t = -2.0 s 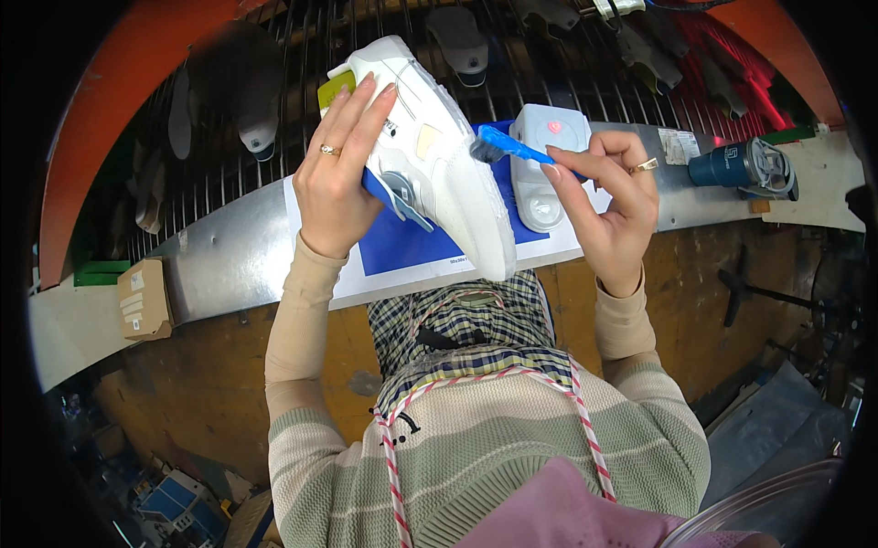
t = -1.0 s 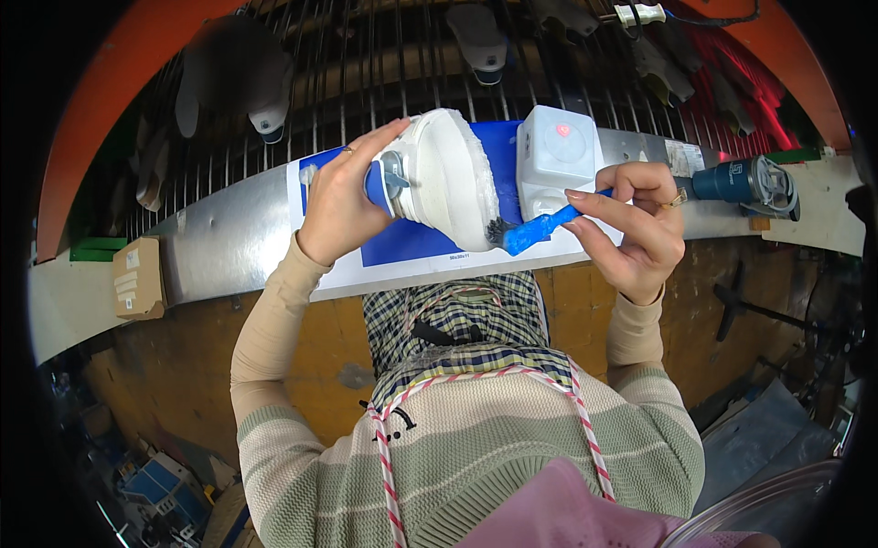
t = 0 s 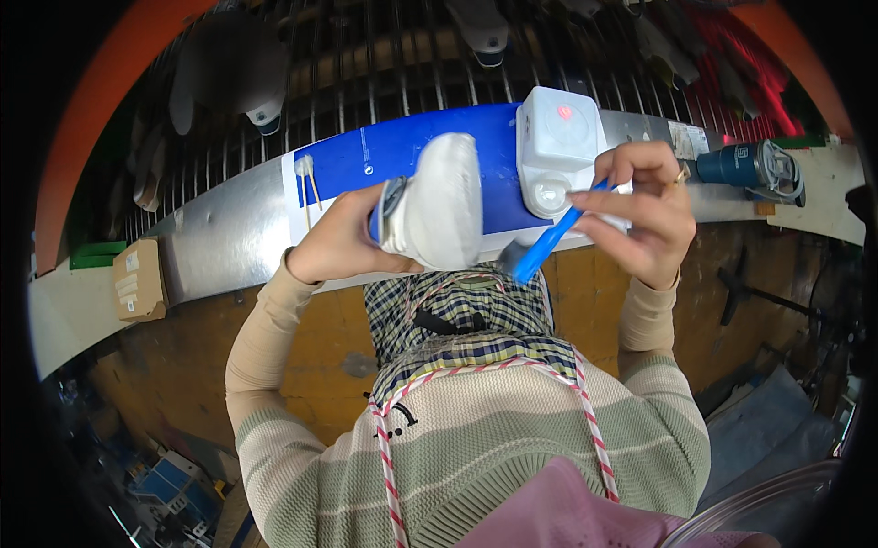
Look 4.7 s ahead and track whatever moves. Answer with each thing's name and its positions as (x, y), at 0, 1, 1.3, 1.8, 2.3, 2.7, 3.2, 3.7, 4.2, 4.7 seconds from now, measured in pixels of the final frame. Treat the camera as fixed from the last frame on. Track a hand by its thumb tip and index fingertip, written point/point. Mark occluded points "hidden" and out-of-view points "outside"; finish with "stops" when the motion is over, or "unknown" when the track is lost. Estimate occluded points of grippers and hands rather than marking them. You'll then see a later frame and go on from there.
white sneaker on a yellow-green last: (436, 205) (424, 168) (471, 180) (469, 194) (462, 183) (474, 178) (463, 181) (458, 178) (455, 169) (452, 169)
blue glue brush: (556, 233) (575, 202) (549, 126) (569, 58) (582, 114) (554, 79) (553, 127) (564, 127) (559, 182) (566, 164)
left hand: (415, 274)/(419, 192) (414, 189)/(384, 130) (458, 221)/(430, 132) (467, 257)/(426, 136) (456, 251)/(419, 131) (455, 218)/(416, 118) (442, 205)/(407, 125) (432, 207)/(402, 128) (415, 185)/(398, 122) (405, 187)/(394, 124)
right hand: (569, 219)/(578, 188) (582, 205)/(574, 209) (553, 149)/(557, 136) (582, 77)/(594, 62) (594, 124)/(604, 98) (566, 112)/(569, 93) (556, 144)/(569, 122) (574, 141)/(582, 116) (569, 199)/(576, 178) (572, 178)/(585, 149)

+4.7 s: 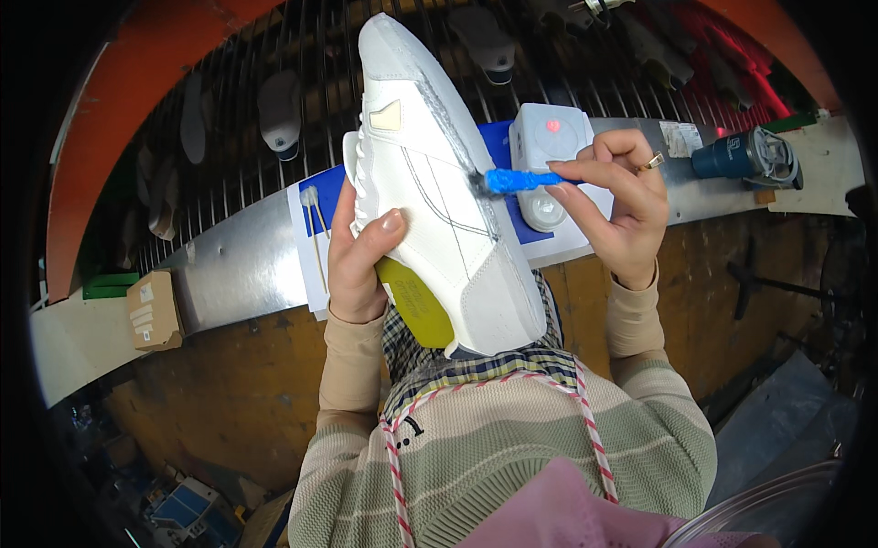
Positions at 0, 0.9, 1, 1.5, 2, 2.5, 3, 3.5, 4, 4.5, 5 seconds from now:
white sneaker on a yellow-green last: (436, 195) (429, 195) (429, 198) (385, 210) (397, 220) (393, 210) (382, 217) (377, 225) (378, 238) (393, 255) (393, 282)
blue glue brush: (542, 179) (560, 190) (560, 176) (578, 212) (572, 212) (519, 224) (489, 206) (473, 194) (483, 227) (468, 229) (393, 226)
left hand: (392, 216)/(382, 156) (384, 209)/(375, 153) (378, 206)/(372, 154) (302, 200)/(347, 171) (338, 203)/(369, 180) (354, 192)/(363, 161) (342, 211)/(351, 172) (338, 221)/(348, 181) (329, 211)/(373, 190) (355, 219)/(415, 208) (398, 252)/(456, 256)
right hand: (550, 192)/(558, 163) (571, 195)/(582, 171) (570, 190)/(582, 169) (579, 217)/(587, 213) (585, 225)/(587, 224) (535, 238)/(536, 228) (506, 221)/(511, 198) (492, 207)/(495, 183) (505, 232)/(503, 201) (498, 234)/(483, 186) (417, 207)/(395, 181)

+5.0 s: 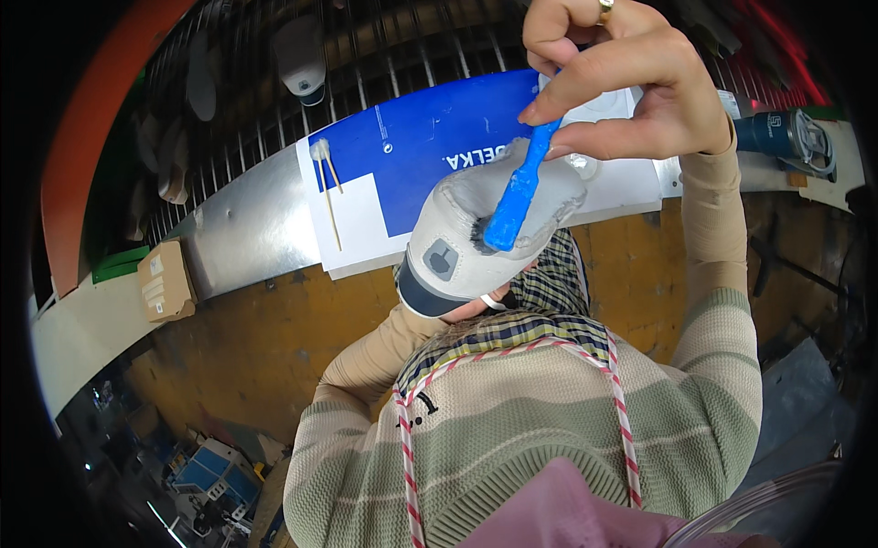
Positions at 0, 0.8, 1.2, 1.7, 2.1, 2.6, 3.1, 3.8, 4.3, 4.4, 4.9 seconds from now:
white sneaker on a yellow-green last: (483, 230) (453, 177) (444, 170) (425, 58) (451, 19) outside outside stops
blue glue brush: (531, 164) (552, 153) (520, 17) (577, 45) (585, 44) (579, 49) (571, 52) (569, 47) (587, 78) (590, 86) (610, 129)
white sneaker on a yellow-green last: (300, 59) (300, 59) (300, 59) (300, 59) (300, 59) (300, 59) (309, 37) (278, 108) (333, 155) (360, 139) (412, 186)
left hand: (474, 198)/(540, 204) (412, 169)/(485, 158) (345, 181)/(427, 123) (416, 68)/(443, 53) (437, 51)/(456, 37) outside (356, 4)/outside (251, 126)/(275, 91) (295, 187)/(381, 70) (359, 215)/(414, 72) (435, 235)/(439, 173)
right hand: (556, 147)/(544, 113) (576, 186)/(575, 125) (525, 43)/(535, 32) (569, 56)/(581, 44) (581, 56)/(587, 60) (577, 58)/(584, 65) (573, 62)/(579, 66) (568, 56)/(575, 61) (455, 172)/(424, 181) (481, 164)/(443, 166) (570, 145)/(559, 149)

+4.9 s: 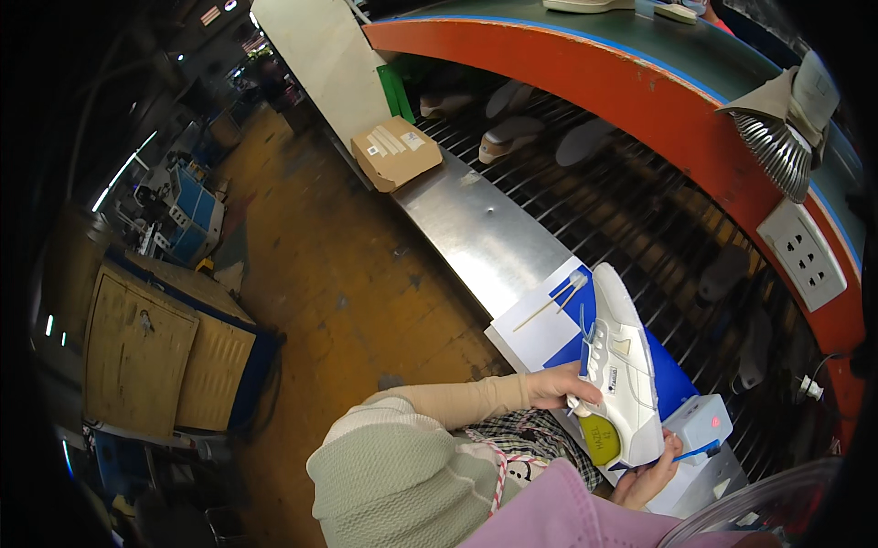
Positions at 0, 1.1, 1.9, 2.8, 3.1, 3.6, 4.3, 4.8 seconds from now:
blue glue brush: (697, 451) (662, 477) (716, 415) (759, 382) (763, 373) (747, 384) (765, 367) (698, 405)
white sneaker on a yellow-green last: (620, 370) (600, 299) (678, 391) (678, 370) (679, 374) (683, 379) (672, 379) (689, 364)
left hand: (597, 399)/(622, 378) (594, 329)/(618, 285) (665, 378)/(689, 355) (654, 370)/(677, 373) (656, 374)/(679, 370) (661, 378)/(681, 356) (645, 369)/(669, 331) (668, 352)/(697, 348)
right hand: (674, 439)/(667, 435) (658, 483)/(665, 480) (703, 431)/(708, 422) (757, 396)/(772, 389) (758, 389)/(775, 381) (736, 397)/(754, 387) (751, 383)/(765, 373) (688, 415)/(703, 408)

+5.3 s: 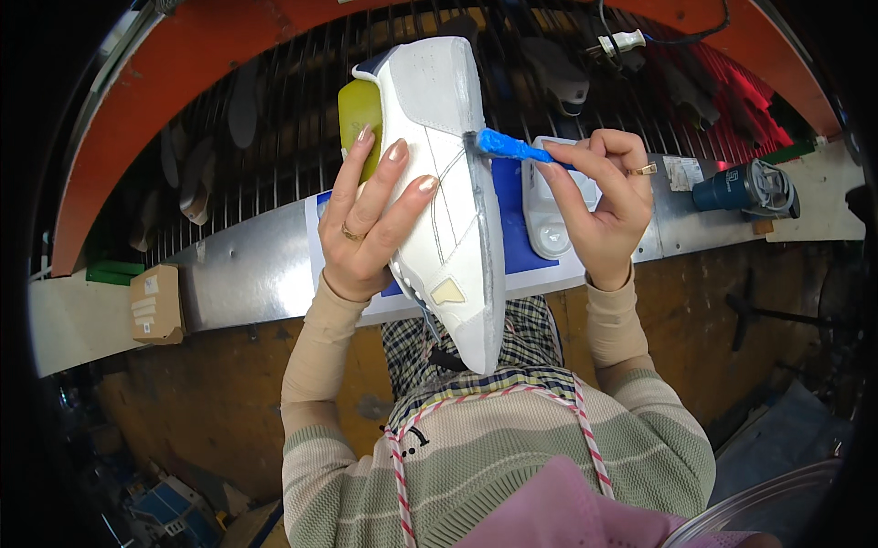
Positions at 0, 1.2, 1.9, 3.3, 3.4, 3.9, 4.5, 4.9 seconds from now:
blue glue brush: (532, 152) (529, 194) (518, 222) (531, 227) (534, 236) (541, 250) (602, 235) (580, 248)
white sneaker on a yellow-green last: (436, 199) (429, 191) (429, 181) (424, 193) (424, 196) (442, 239) (424, 245) (424, 214)
left hand: (429, 204)/(436, 180) (426, 187)/(413, 151) (409, 164)/(399, 118) (402, 194)/(395, 133) (399, 199)/(394, 137) (415, 269)/(420, 200) (409, 290)/(408, 233) (431, 272)/(376, 191)
right hand: (542, 165)/(551, 144) (539, 209)/(545, 184) (525, 245)/(527, 227) (538, 240)/(541, 216) (541, 246)/(543, 221) (548, 252)/(549, 228) (599, 238)/(604, 231) (579, 253)/(584, 250)

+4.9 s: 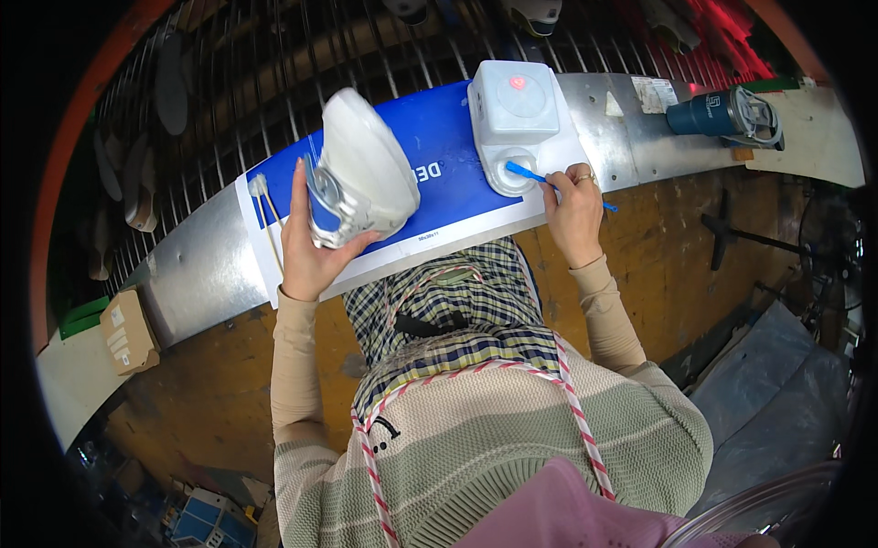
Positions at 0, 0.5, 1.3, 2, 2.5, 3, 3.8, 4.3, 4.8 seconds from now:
blue glue brush: (546, 181) (494, 144) (485, 35) (477, 69) (487, 155) (479, 93) (502, 194) (489, 137) (542, 168)
white sneaker on a yellow-green last: (359, 171) (396, 179) (408, 202) (408, 193) (390, 183) (398, 194) (392, 192) (398, 202) (363, 199)
left hand: (378, 235)/(301, 157) (377, 216)/(347, 139) (410, 280)/(353, 165) (393, 252)/(350, 141) (360, 213)/(324, 138) (390, 243)/(329, 151) (346, 211)/(328, 142) (351, 222)/(333, 150) (274, 203)/(315, 158)
right hand: (546, 186)/(551, 182) (504, 161)/(498, 157) (504, 61)/(514, 34) (496, 109)/(497, 86) (493, 177)/(500, 149) (499, 116)/(513, 84) (519, 214)/(524, 185) (500, 156)/(513, 126) (559, 184)/(565, 172)

